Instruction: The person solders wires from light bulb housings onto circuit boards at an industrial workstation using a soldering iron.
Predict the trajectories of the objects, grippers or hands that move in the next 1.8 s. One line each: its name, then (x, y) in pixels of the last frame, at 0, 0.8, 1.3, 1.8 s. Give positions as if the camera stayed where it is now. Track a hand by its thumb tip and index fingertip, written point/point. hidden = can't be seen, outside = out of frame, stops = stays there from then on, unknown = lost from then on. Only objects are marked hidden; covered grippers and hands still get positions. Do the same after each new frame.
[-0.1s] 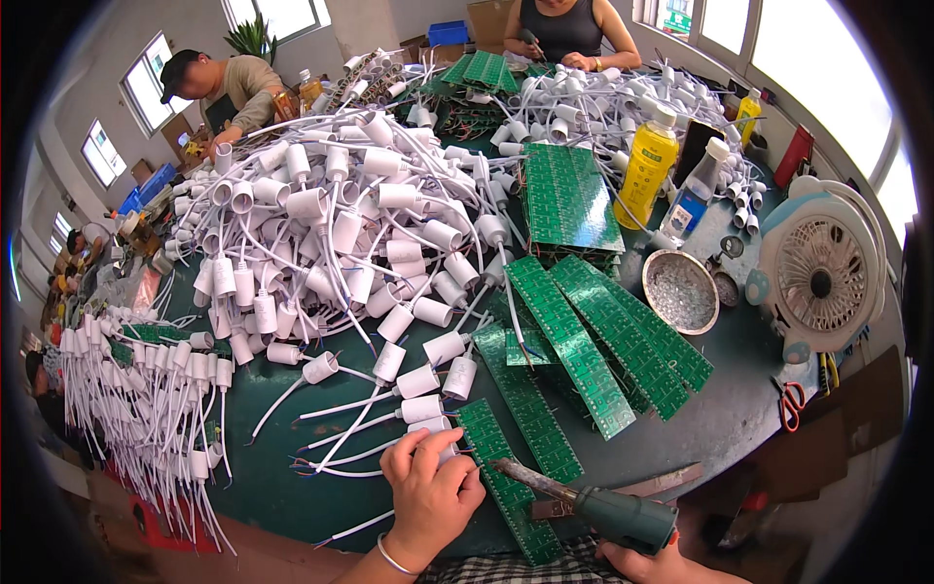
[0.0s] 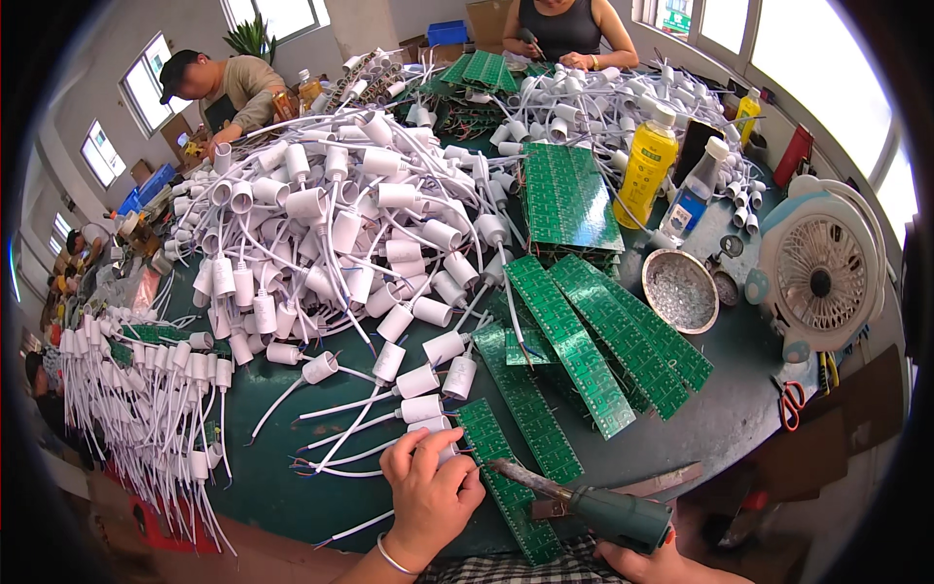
soldering iron with dark green handle: (600, 510) (620, 503) (645, 487) (637, 489)
white bulb housing with wire: hidden hidden (468, 465) (463, 437)
left hand: (465, 476)/(466, 472) (468, 477)/(465, 466) (443, 478)/(454, 458) (408, 363)/(391, 340)
right hand: (603, 543)/(604, 515) (611, 538)/(617, 513) (631, 523)/(635, 502) (624, 527)/(628, 505)

